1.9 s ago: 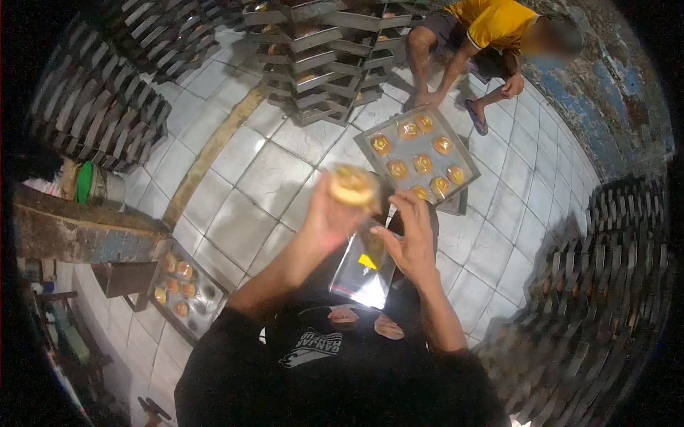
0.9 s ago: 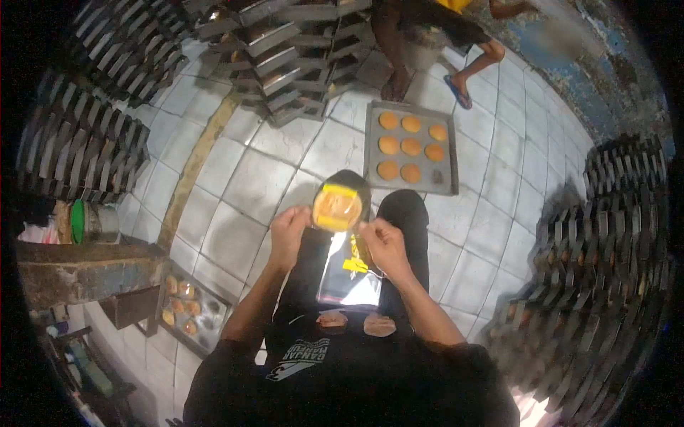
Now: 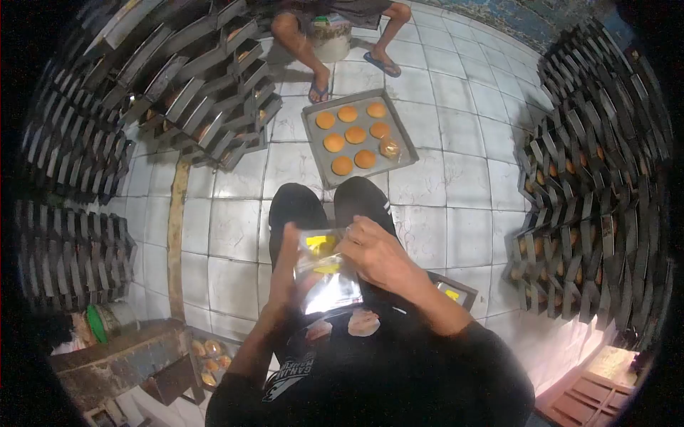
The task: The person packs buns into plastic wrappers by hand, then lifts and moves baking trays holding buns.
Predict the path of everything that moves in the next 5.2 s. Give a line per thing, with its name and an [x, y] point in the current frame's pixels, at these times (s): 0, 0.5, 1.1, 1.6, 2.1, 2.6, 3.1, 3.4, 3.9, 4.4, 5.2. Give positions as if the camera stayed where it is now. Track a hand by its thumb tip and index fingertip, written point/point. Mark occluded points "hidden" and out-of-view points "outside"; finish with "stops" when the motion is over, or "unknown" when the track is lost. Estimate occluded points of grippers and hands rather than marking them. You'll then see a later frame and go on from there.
round golden bun: [364, 159] [364, 159] [362, 162] [359, 143] [312, 210] [273, 219] [265, 187] [267, 177] [286, 182] [303, 177] [329, 215]
clear wrapper with yellow label: [320, 259] [286, 219] [229, 292] [266, 217] [301, 180] [253, 190] [252, 176] [275, 169] [297, 173] [310, 177] [332, 210]
left hand: [312, 266]/[312, 247] [277, 192]/[284, 197] [256, 221]/[251, 223] [267, 181]/[275, 188] [277, 195]/[299, 187] [265, 216]/[286, 205] [259, 199]/[280, 180] [217, 196]/[243, 171] [225, 212]/[254, 181] [236, 193]/[270, 174] [248, 203]/[260, 202]
right hand: [347, 257]/[340, 240] [393, 213]/[391, 216] [355, 160]/[358, 156] [359, 134]/[357, 126] [319, 229]/[311, 212] [296, 241]/[284, 225] [286, 225]/[276, 202] [310, 274]/[304, 261] [283, 218]/[287, 211] [275, 257]/[280, 251] [278, 198]/[288, 197]

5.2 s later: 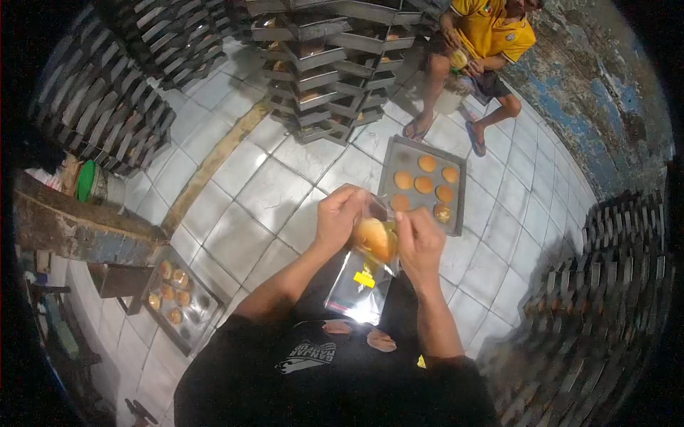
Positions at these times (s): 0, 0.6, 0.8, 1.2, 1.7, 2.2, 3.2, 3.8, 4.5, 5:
round golden bun: [374, 238] [384, 238] [427, 209] [432, 212] stops
round golden bun: [400, 203] [400, 203] [400, 203] [400, 203] [400, 203] [396, 204] [403, 228] [361, 204] [369, 221] [374, 232]
clear wrapper with yellow label: [374, 235] [386, 236] [427, 209] [432, 212] stops
clear wrapper with yellow label: hidden hidden hidden [351, 272] [336, 210] [274, 250] [378, 187] [364, 193] [371, 220] [375, 229]
left hand: [363, 195]/[370, 200] [371, 218]/[375, 216] [367, 232]/[368, 209] [369, 278]/[378, 271] [367, 193]/[369, 204] [356, 197]/[352, 198] [388, 189]/[395, 194] [356, 190]/[361, 176] [334, 197]/[363, 199] [358, 189]/[361, 197]
right hand: [399, 210]/[403, 213] [398, 239]/[407, 225] [437, 226]/[454, 215] [407, 282]/[413, 263] [421, 275]/[419, 273] [398, 198]/[402, 198] [408, 248]/[409, 235] [371, 234]/[370, 210] [377, 243]/[387, 229] [392, 198]/[399, 208]

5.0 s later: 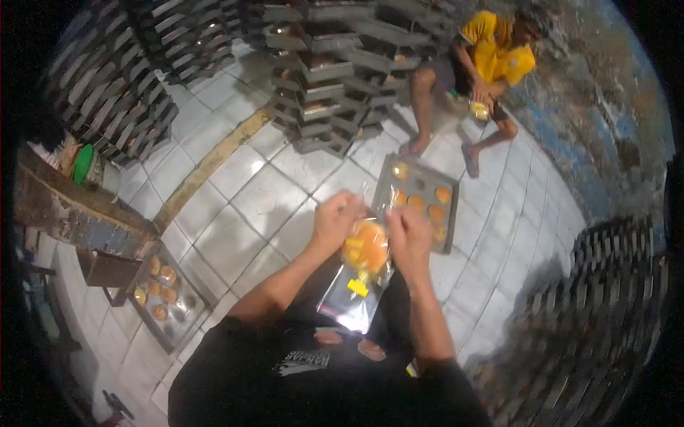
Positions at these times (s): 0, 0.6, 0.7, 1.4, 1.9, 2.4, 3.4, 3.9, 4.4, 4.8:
round golden bun: [367, 246] [388, 218] [399, 209] [393, 222] [393, 222] [393, 222] [393, 222] hidden hidden hidden
clear wrapper with yellow label: [367, 242] [387, 219] [398, 209] [393, 222] [393, 222] [393, 222] [393, 222] hidden hidden hidden
stack of clear plastic wrappers: [355, 296] [355, 296] [355, 296] [430, 293] [395, 381] [380, 384] [416, 380] [421, 385] stops
left hand: [359, 201]/[361, 209] [356, 213]/[359, 211] [356, 235]/[354, 227] [400, 256]/[404, 236] [382, 232]/[382, 221] [378, 234]/[380, 225] [497, 250]/[468, 253] [528, 225]/[518, 224] [570, 282]/[564, 282] [591, 227]/[588, 230]
right hand: [391, 212]/[397, 222] [409, 241]/[409, 239] [414, 240]/[423, 233] [451, 312]/[451, 307] [419, 391]/[417, 390] [401, 391]/[398, 392] [484, 366]/[480, 365] [531, 372]/[522, 377] [628, 291]/[621, 290] [639, 324]/[632, 335]

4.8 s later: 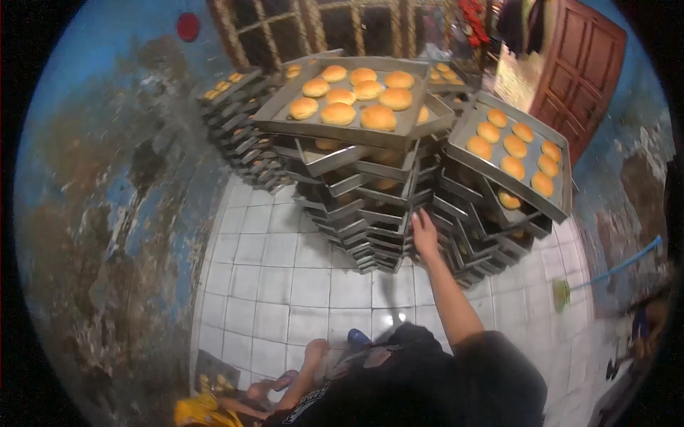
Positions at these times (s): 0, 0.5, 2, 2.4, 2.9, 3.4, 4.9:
left hand: [324, 341]/[328, 341] [317, 328]/[317, 331] [304, 303]/[306, 306] [303, 330]/[302, 328] [302, 327]/[301, 325] [304, 325]/[303, 322] [305, 324]/[304, 320]
right hand: [414, 216]/[421, 209] [408, 193]/[416, 189] [385, 292]/[391, 284] [351, 304]/[355, 291] [345, 285]/[355, 270] [345, 276]/[354, 261] [337, 251]/[338, 240]

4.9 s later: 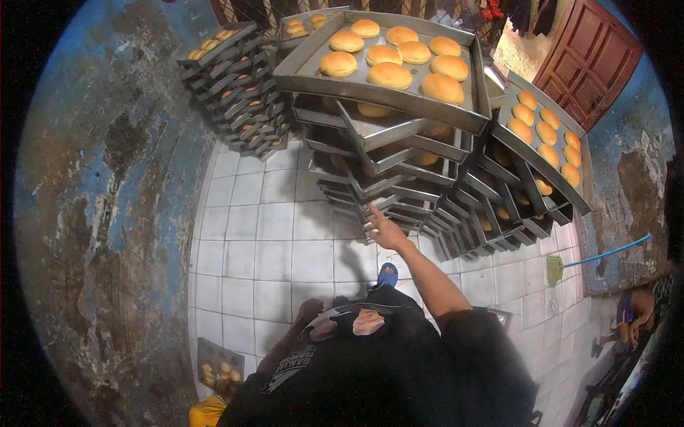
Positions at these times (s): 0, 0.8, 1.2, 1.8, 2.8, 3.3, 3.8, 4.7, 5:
stack of baking trays topped with ten buns: [390, 91] [386, 81] [379, 80] [365, 94] [324, 91] [280, 140] [317, 245] [299, 239] [299, 239]
left hand: [324, 310]/[323, 305] [333, 148]/[341, 147] [313, 133]/[319, 131] [295, 143]/[300, 140] [267, 193]/[269, 190] [256, 251]/[255, 250] [326, 311]/[324, 313] [361, 296]/[360, 295] [370, 276]/[369, 277]
right hand: [370, 233]/[370, 221] [462, 145]/[467, 149] [458, 148]/[460, 154] [465, 139]/[457, 143] [396, 117]/[395, 123] [364, 141]/[365, 146] [358, 196]/[362, 196] [396, 214]/[399, 213] [423, 226]/[424, 224]

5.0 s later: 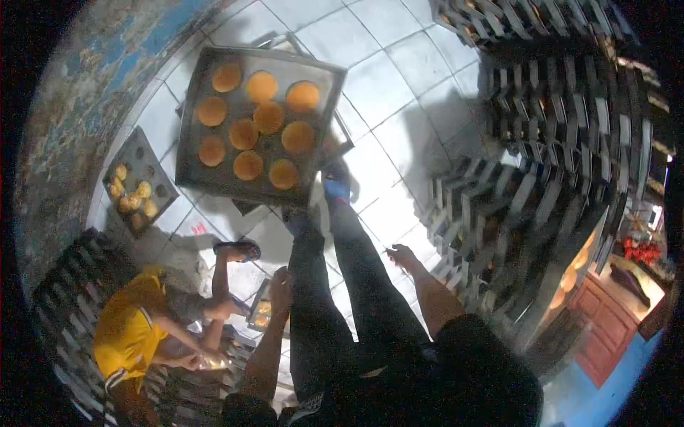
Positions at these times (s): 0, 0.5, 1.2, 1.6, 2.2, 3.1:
tall stack of crisscrossed baking trays: [486, 230] [486, 230] [486, 230] [459, 221] [429, 248] [382, 341]
left hand: [290, 279]/[288, 272] [359, 336]/[352, 327] [369, 355]/[365, 349] [365, 356]/[360, 349] [368, 367]/[363, 359] [377, 377]/[373, 373]
right hand: [384, 253]/[387, 246] [401, 278]/[403, 275] [427, 246]/[433, 238] [414, 236]/[422, 230] [371, 237]/[375, 233] [352, 326]/[352, 325]

